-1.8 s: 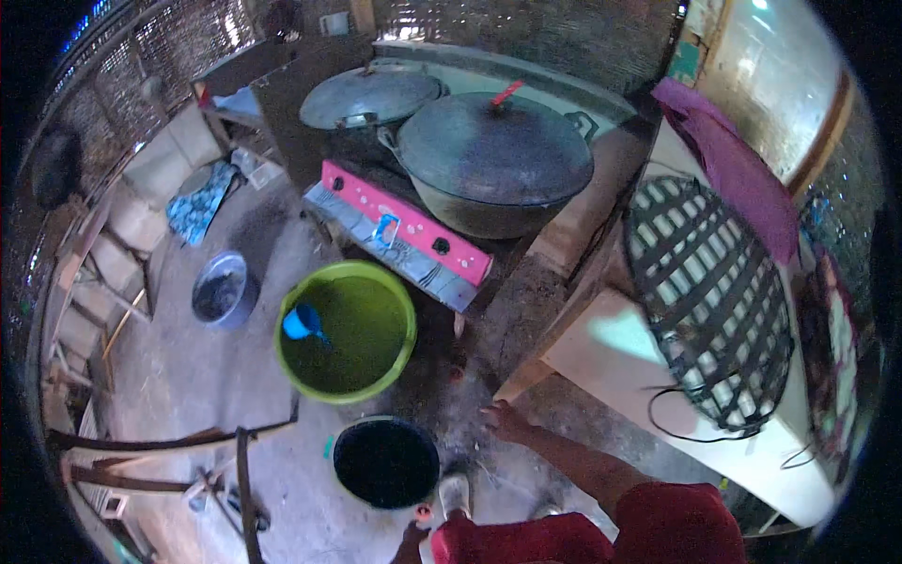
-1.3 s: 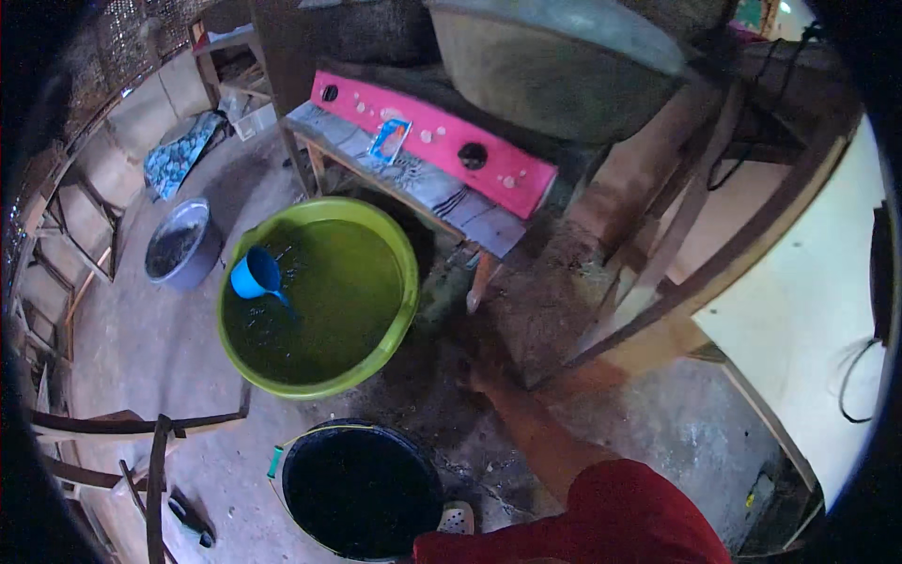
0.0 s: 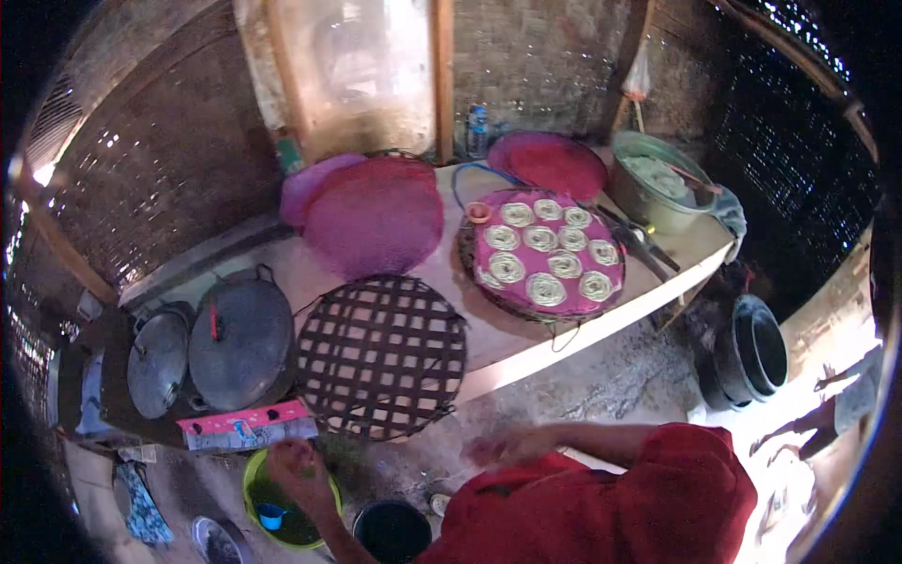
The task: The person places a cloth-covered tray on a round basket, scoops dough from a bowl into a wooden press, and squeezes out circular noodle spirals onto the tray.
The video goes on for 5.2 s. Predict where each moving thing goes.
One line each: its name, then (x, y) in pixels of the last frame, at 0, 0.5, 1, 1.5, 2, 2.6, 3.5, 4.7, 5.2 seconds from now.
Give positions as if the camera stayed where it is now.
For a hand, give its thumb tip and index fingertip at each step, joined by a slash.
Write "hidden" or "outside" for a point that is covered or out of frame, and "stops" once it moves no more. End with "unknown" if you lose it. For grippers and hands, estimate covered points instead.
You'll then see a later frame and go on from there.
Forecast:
small orange cup: (483, 451) (636, 205) (552, 202) (562, 195) stops
small orange cup: (293, 457) (558, 317) (561, 311) (582, 305) stops
stack of round magenta cloths: (369, 214) (369, 214) (369, 214) (369, 214) (369, 214) (369, 214) (374, 180) (397, 180) (380, 184)
left hand: (314, 454)/(283, 444) (567, 337)/(546, 304) (573, 332)/(548, 300) (593, 325)/(565, 297) (507, 298)/(469, 281) (327, 278)/(308, 263) (309, 210)/(302, 207) (317, 216)/(314, 225) (236, 240)/(240, 248)
right hand: (492, 472)/(466, 460) (629, 218)/(628, 196) (550, 214)/(546, 198) (578, 189)/(573, 170) (588, 191)/(580, 177) (432, 184)/(430, 189) (421, 117)/(409, 123) (449, 143)/(437, 150) (430, 155)/(422, 162)

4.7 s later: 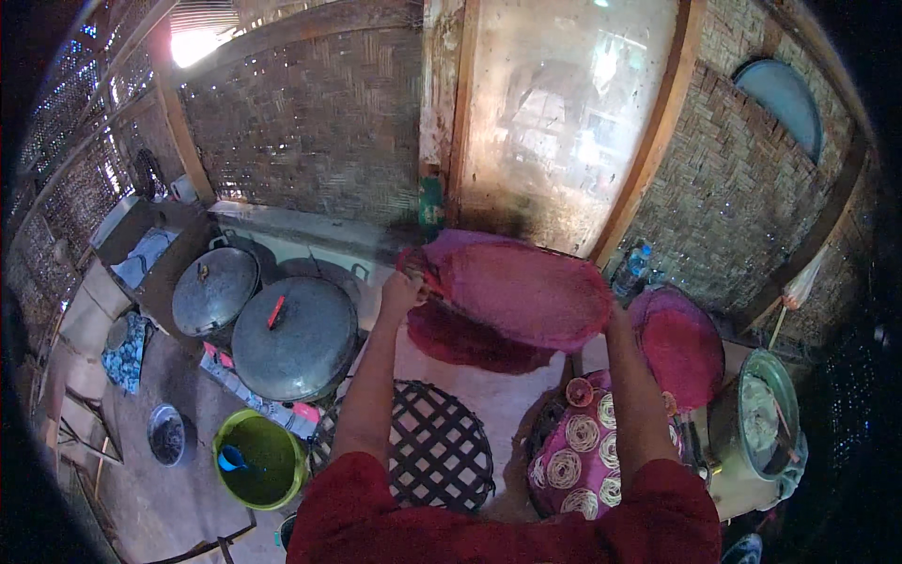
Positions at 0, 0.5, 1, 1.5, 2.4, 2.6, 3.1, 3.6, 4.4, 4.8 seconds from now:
light woven bamboo tray: (430, 286) (416, 321) (362, 412) (307, 437) (616, 458) (610, 457) (605, 453) (608, 458) stops
round pink printed cloth: hidden (403, 296) (388, 382) (340, 401) (643, 463) (636, 463) (634, 460) (630, 459) (617, 462) (617, 462)
stack of round magenta cloths: (521, 292) (503, 283) (487, 305) (498, 315) stops
left hand: (422, 281)/(416, 285) (314, 291)/(316, 298) (260, 431)/(256, 434) (198, 482)/(190, 462) (540, 437)/(547, 405) (538, 437)/(537, 402) (534, 436)/(537, 400) (571, 452)/(570, 433) (554, 436)/(545, 433) (549, 443)/(546, 424)
right hand: (595, 280)/(579, 280) (569, 280)/(557, 281) (561, 306)/(559, 308) (433, 376)/(429, 396) (698, 482)/(700, 472) (688, 482)/(689, 472) (688, 479)/(690, 481) (671, 485)/(683, 480) (691, 501)/(712, 490) (682, 507)/(710, 485)

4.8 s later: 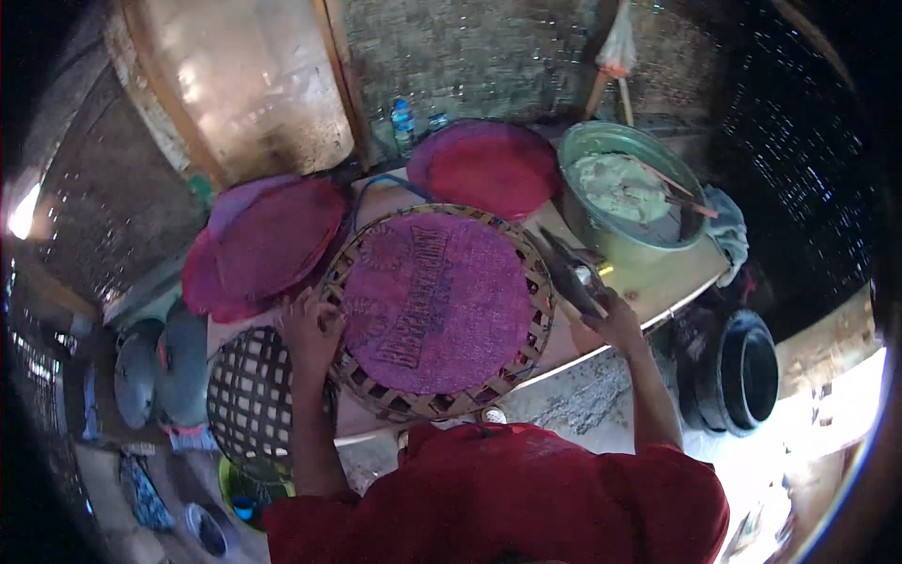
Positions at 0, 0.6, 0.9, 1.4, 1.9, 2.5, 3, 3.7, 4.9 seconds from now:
wooden press body with brass barrel: (576, 272) (500, 292) (373, 282) (336, 281) (335, 274) (347, 290) (369, 242) (363, 239) (389, 211)
wooden press plunger with crossbar: (564, 276) (522, 228) (384, 229) (336, 251) (333, 244) (346, 266) (365, 220) (365, 214) (391, 190)
left hand: (342, 321)/(328, 305) (307, 183)/(354, 131) (193, 222)/(237, 192) (214, 250)/(236, 237) (213, 244)/(229, 231) (234, 259)/(255, 246) (254, 220)/(275, 211) (246, 208)/(264, 203) (283, 181)/(300, 182)
right hand: (587, 322)/(611, 285) (624, 290)/(571, 297) (455, 218)/(446, 287) (365, 241)/(379, 278) (361, 234)/(377, 264) (376, 257)/(409, 296) (390, 211)/(422, 247) (387, 202)/(431, 239) (413, 172)/(449, 207)

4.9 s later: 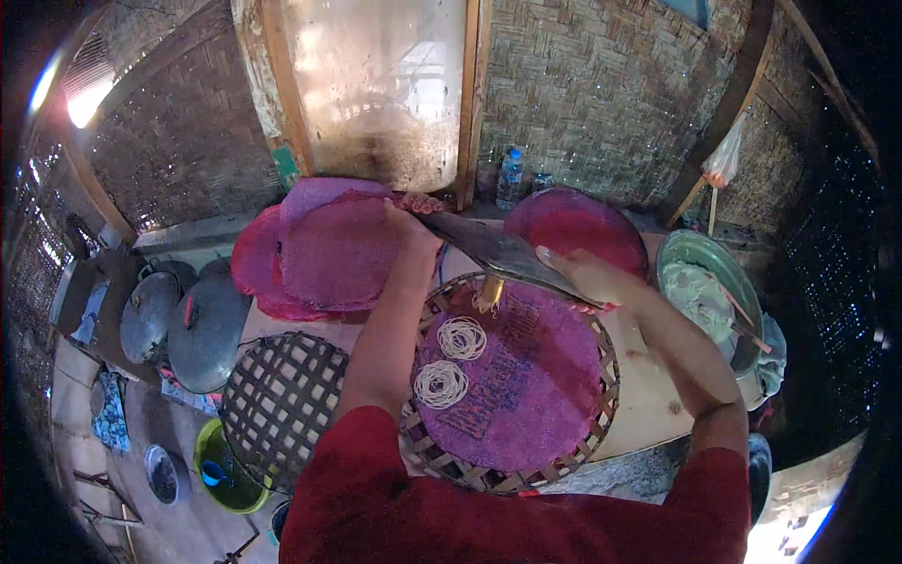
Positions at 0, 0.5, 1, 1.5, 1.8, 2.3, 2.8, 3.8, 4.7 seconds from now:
wooden press body with brass barrel: (496, 275) (497, 271) (534, 266) (534, 256) (538, 247) (468, 299) (248, 433) (267, 444) (597, 407)
wooden press plunger with crossbar: (505, 254) (506, 249) (538, 246) (539, 234) (546, 229) (470, 274) (240, 412) (258, 427) (553, 410)
left hand: (384, 197)/(405, 206) (379, 194)/(402, 203) (432, 184)/(467, 186) (512, 243)/(518, 251) (489, 290)/(494, 272) (491, 312)/(480, 278) (269, 414)/(252, 401) (282, 429)/(265, 418) (574, 378)/(581, 364)
right hand: (543, 251)/(563, 296) (541, 248)/(561, 289) (580, 252)/(582, 286) (580, 245)/(579, 270) (584, 246)/(582, 269) (574, 262)/(552, 284) (522, 296)/(519, 289) (523, 292)/(521, 285) (596, 432)/(576, 382)

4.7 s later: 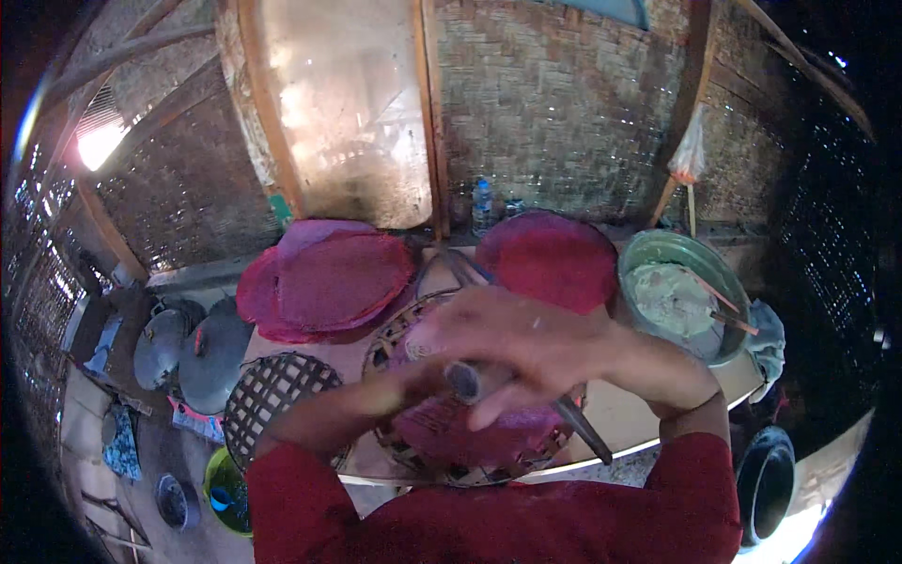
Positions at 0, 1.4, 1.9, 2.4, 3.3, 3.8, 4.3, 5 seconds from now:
wooden press body with brass barrel: (543, 392) (172, 314) (232, 289) (630, 288) (546, 242) (551, 263) (524, 227) (484, 185)
wooden press plunger with crossbar: (472, 378) (285, 383) (307, 357) (529, 255) (444, 288) (436, 305) (427, 311) (515, 321)
narrow dough spatula: (731, 321) (725, 297) (694, 306) (713, 308) (686, 283) (655, 303) (607, 280) (689, 319)
left hand: (515, 364)/(522, 351) (207, 313)/(221, 335) (273, 294)/(262, 306) (629, 269)/(630, 254) (565, 252)/(570, 228) (558, 268)/(563, 242) (557, 247)/(558, 221) (533, 215)/(519, 197)
right hand: (476, 375)/(428, 314) (724, 304)/(717, 301) (697, 315)/(690, 310) (724, 321)/(713, 308) (716, 322)/(710, 286) (691, 339)/(676, 303) (650, 343)/(645, 309) (688, 323)/(691, 316)

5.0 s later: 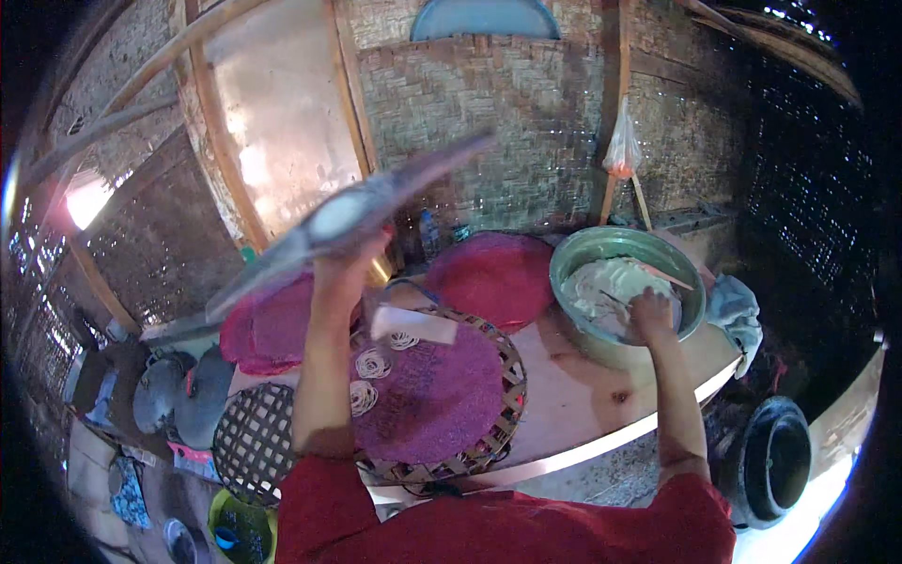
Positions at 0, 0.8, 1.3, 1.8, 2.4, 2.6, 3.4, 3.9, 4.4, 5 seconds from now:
wooden press body with brass barrel: (342, 219) (399, 405) (414, 425) (369, 385) (353, 391) (358, 394) (361, 393) (413, 399) (418, 405) (427, 408)
wooden press plunger with crossbar: (388, 321) (458, 314) (414, 381) (396, 335) (364, 350) (367, 355) (369, 363) (424, 367) (429, 376) (434, 383)
left hand: (383, 233)/(376, 222) (425, 423)/(417, 388) (449, 458)/(441, 426) (261, 295)/(304, 268) (273, 325)/(292, 308) (281, 331)/(299, 313) (289, 330)/(307, 320) (336, 320)/(357, 314) (346, 317)/(367, 314) (355, 319)/(374, 319)
right hand: (616, 305)/(621, 298) (466, 381)/(469, 292) (467, 399)/(437, 363) (467, 352)/(444, 385) (403, 365)/(423, 382) (400, 369)/(420, 392) (399, 378)/(418, 403) (467, 373)/(474, 416) (468, 389)/(477, 425) (468, 395)/(481, 439)

